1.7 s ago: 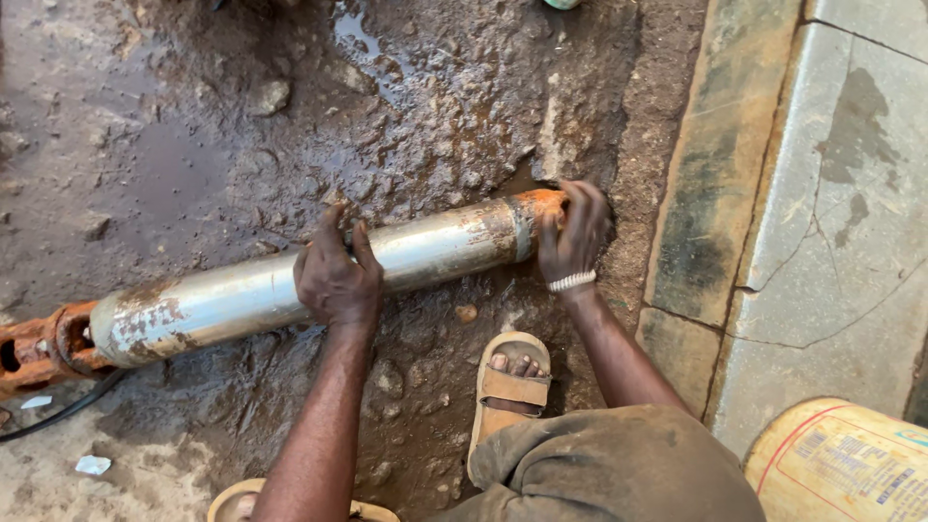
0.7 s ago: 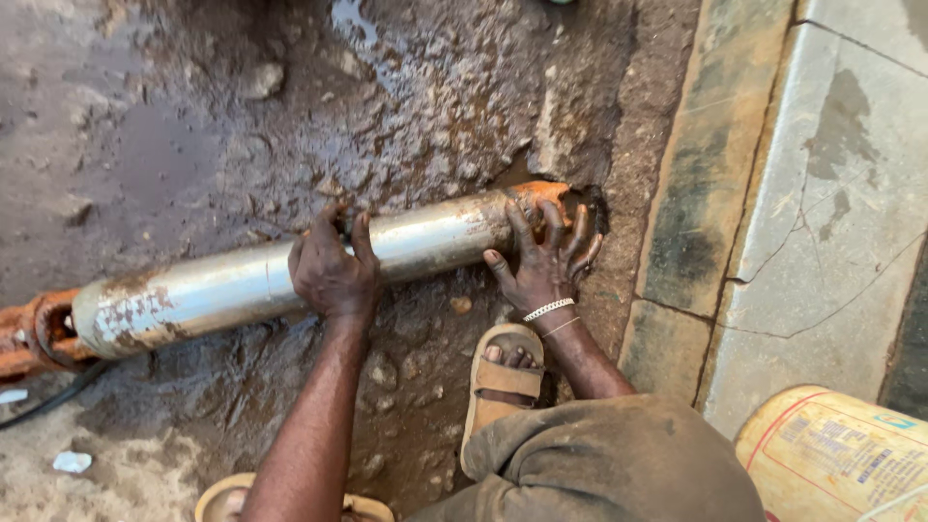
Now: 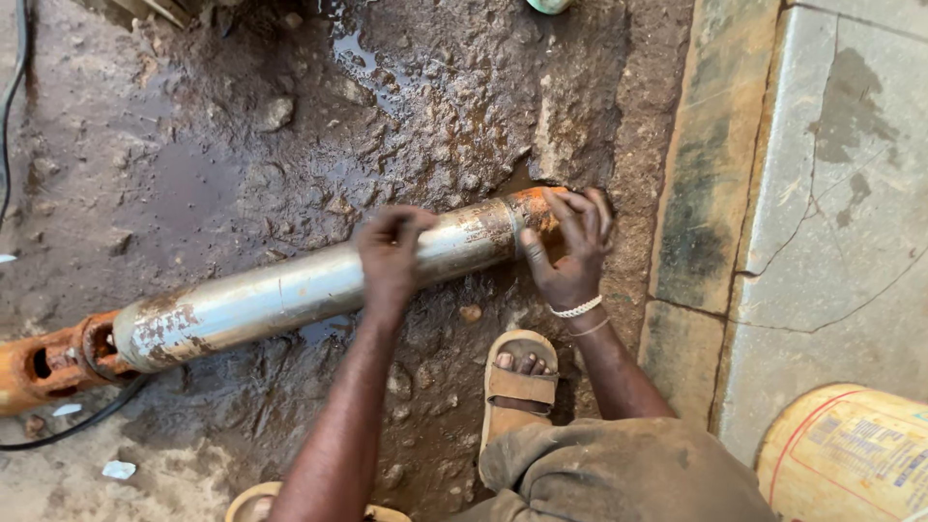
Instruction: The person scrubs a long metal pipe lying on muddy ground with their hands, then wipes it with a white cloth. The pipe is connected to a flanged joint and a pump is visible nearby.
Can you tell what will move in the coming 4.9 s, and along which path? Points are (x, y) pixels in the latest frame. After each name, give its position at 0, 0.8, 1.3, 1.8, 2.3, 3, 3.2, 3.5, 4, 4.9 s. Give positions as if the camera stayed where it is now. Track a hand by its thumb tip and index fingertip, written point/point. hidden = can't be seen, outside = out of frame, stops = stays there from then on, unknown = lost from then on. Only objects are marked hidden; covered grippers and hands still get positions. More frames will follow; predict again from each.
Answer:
left hand: (424, 219)/(425, 220) (399, 204)/(379, 197) (404, 209)/(391, 210) (418, 212)/(392, 208) (443, 308)/(428, 207) (445, 308)/(426, 215) stops
right hand: (516, 230)/(535, 193) (569, 196)/(569, 184) (558, 177)/(557, 172) (554, 197)/(564, 207) (536, 200)/(540, 199) (530, 240)/(522, 226) (543, 250)/(526, 216) (495, 265)/(526, 228) (493, 260)/(529, 236) (497, 247)/(526, 224)

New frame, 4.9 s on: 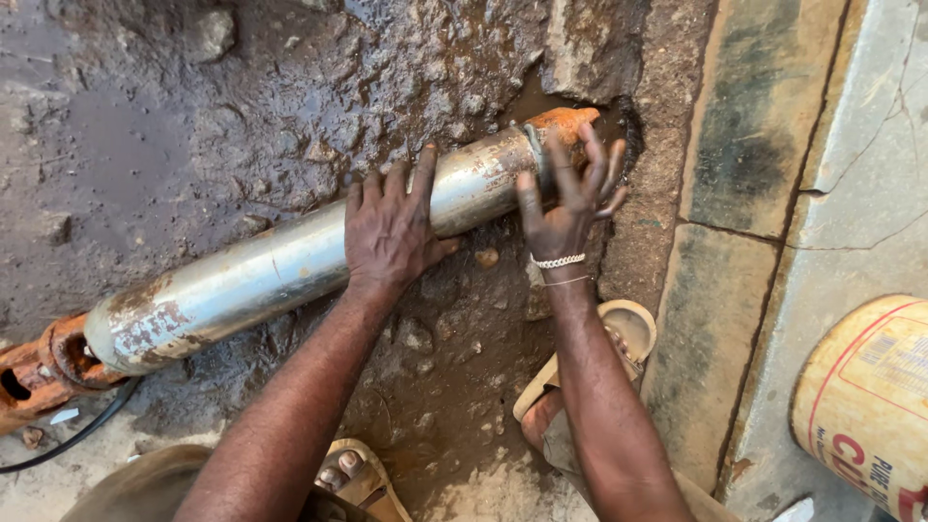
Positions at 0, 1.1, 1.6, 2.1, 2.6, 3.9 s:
long steel submersible pump with rusty ends: (293, 261) (296, 254) (301, 251) (308, 253) (313, 246) (311, 255)
right hand: (512, 173)/(543, 139) (522, 207)/(567, 142) (515, 200)/(559, 140) (515, 209)/(557, 150) (523, 204)/(583, 156) (542, 186)/(581, 133)

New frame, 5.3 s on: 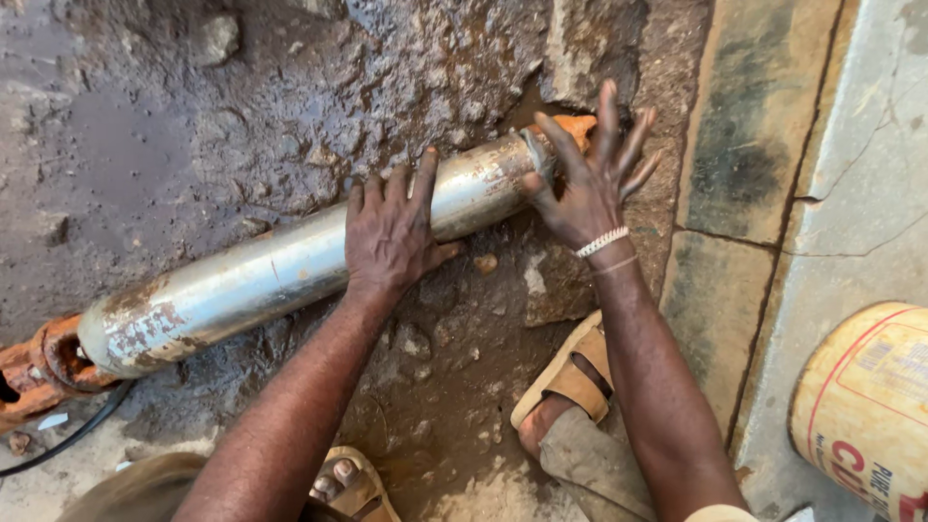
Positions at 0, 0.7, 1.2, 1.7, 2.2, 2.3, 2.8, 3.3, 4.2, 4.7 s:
long steel submersible pump with rusty ends: (290, 265) (295, 267) (293, 261) (293, 266) (306, 265) (311, 266) (313, 273) (313, 275) (310, 279) (307, 279)
left hand: (458, 259)/(423, 148) (462, 257)/(424, 148) (459, 259)/(425, 150) (462, 253)/(430, 148) (424, 236)/(445, 175) (428, 258)/(433, 179) (427, 246)/(435, 176) (439, 246)/(441, 177) (435, 240)/(438, 184) (433, 216)/(439, 180)
right hand: (517, 187)/(539, 128) (498, 214)/(532, 124) (510, 204)/(538, 124) (529, 182)/(558, 115) (583, 181)/(600, 129) (570, 190)/(598, 134) (502, 247)/(550, 179) (512, 219)/(558, 171) (526, 222)/(552, 180) (512, 228)/(550, 183)

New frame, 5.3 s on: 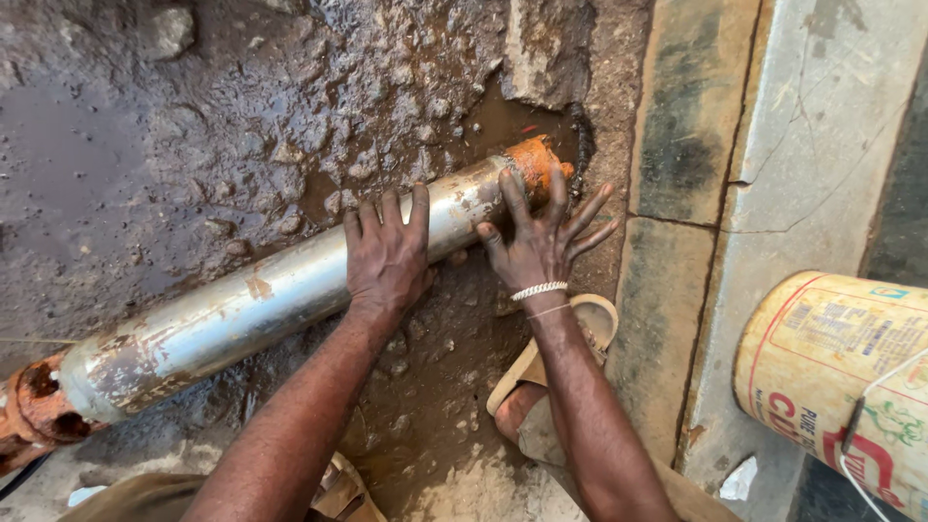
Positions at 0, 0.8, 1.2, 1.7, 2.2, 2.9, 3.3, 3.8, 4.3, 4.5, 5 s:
long steel submersible pump with rusty ends: (283, 293) (288, 289) (290, 291) (288, 291) (286, 287) (284, 292) (291, 286) (293, 281) (287, 284) (328, 301) (443, 149)
left hand: (415, 238)/(414, 185) (412, 220)/(415, 181) (409, 220)/(416, 182) (412, 223)/(417, 185) (431, 253)/(417, 184) (429, 234)/(420, 179) (443, 265)/(421, 179) (445, 260)/(419, 178) (443, 262)/(426, 178) (512, 235)/(510, 200) outside
right hand: (476, 225)/(509, 172) (484, 242)/(525, 191) (484, 227)/(525, 162) (497, 232)/(534, 176) (498, 191)/(515, 151) (500, 189)/(518, 156) (482, 246)/(531, 196) (496, 237)/(543, 190) (494, 209)/(542, 162) (467, 241)/(498, 169) (548, 97)/(576, 96)

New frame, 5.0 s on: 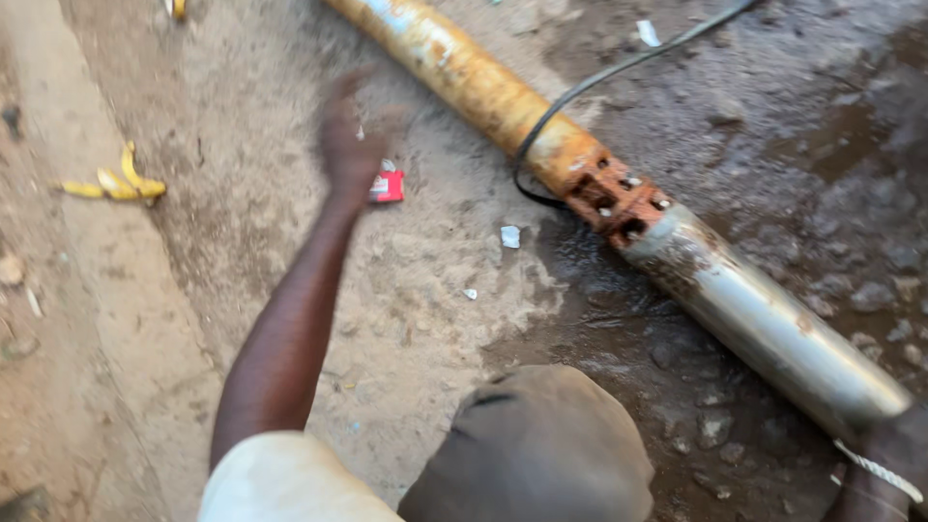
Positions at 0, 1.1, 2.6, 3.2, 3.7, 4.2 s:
long steel submersible pump with rusty ends: (754, 319) (727, 270) (742, 285) stops
white putty wrapper: hidden (312, 155) (647, 301) (646, 283) (674, 302) (681, 296)
left hand: (396, 117)/(368, 67) (322, 163)/(313, 156) (632, 337)/(636, 296) (631, 341)/(645, 313) (614, 304)/(598, 315) (627, 301)/(619, 304)
right hand: (920, 399)/outside (910, 285)/outside (655, 327)/(662, 323) (650, 321)/(654, 318) (703, 322)/(688, 319) (683, 317)/(677, 315)

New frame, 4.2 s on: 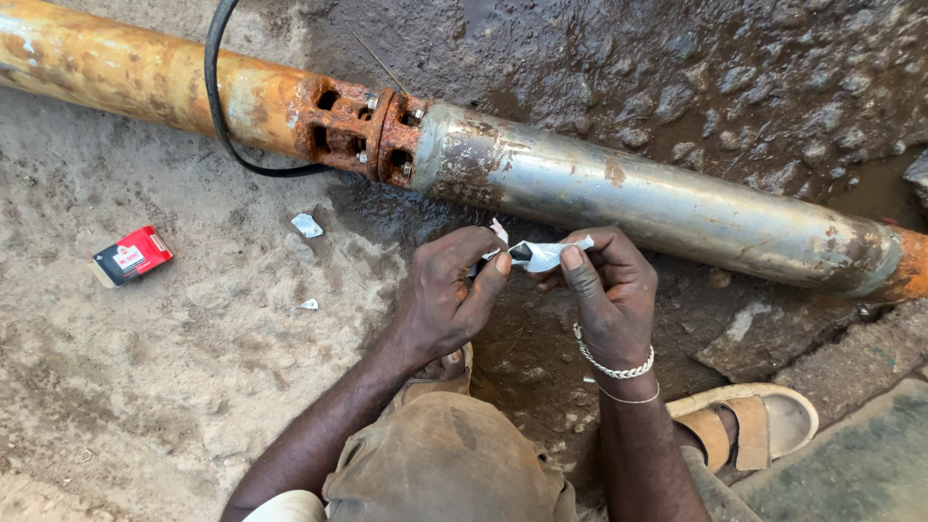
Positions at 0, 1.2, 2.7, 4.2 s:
white putty wrapper: (536, 254) (535, 260) (517, 274) (497, 265)
left hand: (504, 257)/(502, 257) (519, 285)/(513, 286) (521, 300)/(525, 293) (456, 260)/(489, 270)
right hand: (567, 252)/(562, 250) (556, 273)/(558, 248) (524, 297)/(524, 272) (562, 257)/(545, 256)

